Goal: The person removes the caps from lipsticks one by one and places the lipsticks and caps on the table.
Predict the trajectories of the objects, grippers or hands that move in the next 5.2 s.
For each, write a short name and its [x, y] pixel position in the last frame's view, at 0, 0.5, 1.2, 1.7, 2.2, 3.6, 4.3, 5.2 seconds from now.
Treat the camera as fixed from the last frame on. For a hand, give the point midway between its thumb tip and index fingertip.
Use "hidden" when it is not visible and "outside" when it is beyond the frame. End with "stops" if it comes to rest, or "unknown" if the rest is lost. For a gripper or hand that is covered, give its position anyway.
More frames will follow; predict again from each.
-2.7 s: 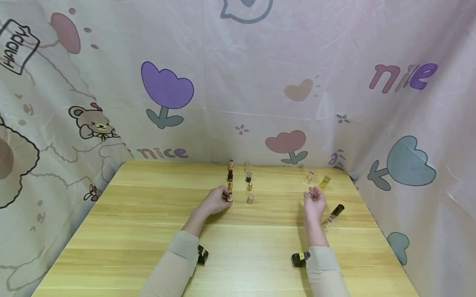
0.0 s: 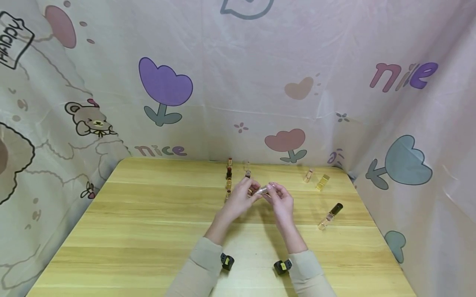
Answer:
rose-gold lipstick: [257, 193] [255, 193] [248, 188] [237, 189] [225, 199] [227, 211] stops
clear lipstick cap: [265, 190] [264, 190] [283, 187] [266, 190] [255, 199] [252, 210] stops
left hand: [257, 193] [254, 195] [241, 191] [233, 193] [223, 204] [222, 216] stops
right hand: [265, 186] [264, 188] [282, 183] [261, 190] [250, 202] [245, 211] [286, 176] [309, 168]

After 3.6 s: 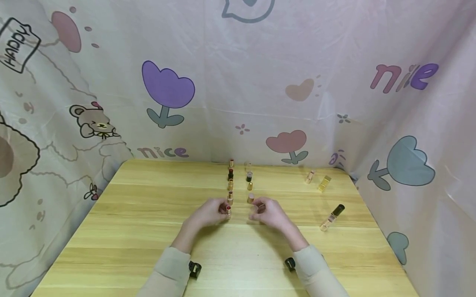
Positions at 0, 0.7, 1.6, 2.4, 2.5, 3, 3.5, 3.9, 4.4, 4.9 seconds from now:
rose-gold lipstick: [309, 179] [309, 179] hidden [309, 177] [308, 177] [298, 178] [292, 176] [286, 174] [278, 174] [273, 174]
clear lipstick cap: [312, 174] [312, 174] [312, 174] [312, 175] [311, 175] [304, 176] [298, 174] [292, 173] [285, 172] [281, 172]
left hand: [224, 217] [224, 218] [224, 218] [225, 219] [225, 219] [223, 211] [229, 184] [249, 173] [264, 171] [272, 173]
right hand: [247, 212] [288, 177] [311, 169] [307, 175] [306, 175] [302, 174] [298, 171] [293, 170] [287, 168] [281, 169]

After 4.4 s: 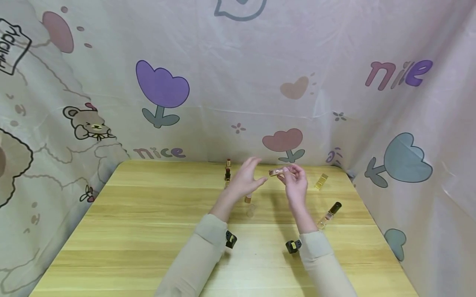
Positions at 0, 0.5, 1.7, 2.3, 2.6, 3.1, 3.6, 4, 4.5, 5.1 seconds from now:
rose-gold lipstick: [274, 172] [269, 173] [263, 174] [247, 177] [238, 185] [227, 203] [227, 217] [226, 225] [224, 231] [223, 233]
clear lipstick cap: [281, 171] [277, 171] [280, 170] [279, 176] [270, 186] [258, 203] [255, 216] [254, 224] [254, 227] [254, 229]
left hand: [261, 170] [268, 172] [260, 176] [245, 181] [235, 189] [226, 206] [225, 223] [222, 233] [220, 239] [219, 239]
right hand: [284, 167] [278, 168] [284, 164] [279, 174] [268, 185] [252, 205] [248, 218] [247, 228] [247, 230] [257, 218]

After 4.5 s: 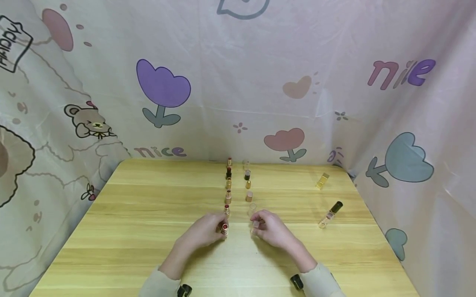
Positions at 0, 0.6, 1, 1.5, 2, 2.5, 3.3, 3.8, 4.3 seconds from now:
rose-gold lipstick: [324, 222] [324, 222] [324, 222] [324, 222] [324, 224] [323, 223] [310, 221] [292, 217] [274, 213]
clear lipstick cap: [329, 216] [329, 216] [329, 216] [329, 217] [329, 217] [328, 216] [316, 215] [300, 211] [282, 208]
left hand: [220, 238] [220, 238] [220, 239] [220, 239] [220, 239] [220, 239] [224, 214] [233, 206] [246, 206]
right hand: [248, 229] [258, 217] [294, 205] [331, 207] [327, 217] [323, 219] [313, 213] [296, 207] [279, 205]

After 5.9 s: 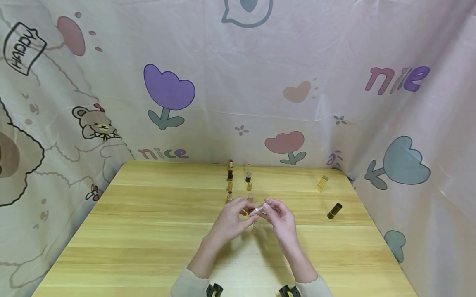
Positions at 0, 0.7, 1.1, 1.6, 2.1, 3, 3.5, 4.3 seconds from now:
rose-gold lipstick: [254, 213] [246, 209] [234, 216] [226, 234] [223, 240] [222, 249] stops
clear lipstick cap: [263, 208] [278, 203] [276, 207] [269, 220] [263, 232] [258, 247] stops
left hand: [253, 216] [240, 216] [230, 223] [222, 239] [218, 248] [219, 258] stops
right hand: [261, 205] [275, 200] [271, 206] [263, 220] [255, 237] [250, 253] [250, 251] [308, 200]

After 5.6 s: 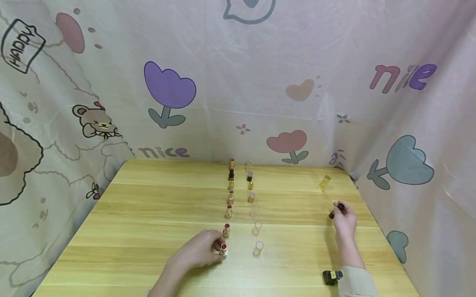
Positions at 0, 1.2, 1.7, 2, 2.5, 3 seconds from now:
black lipstick with gold band: [337, 210] [309, 200] [290, 195] [281, 193] [271, 191] [267, 191]
left hand: [219, 260] [221, 209] [235, 191] [247, 185] [261, 189] [260, 196]
right hand: [336, 207] [311, 196] [292, 191] [282, 190] [272, 188] [268, 189]

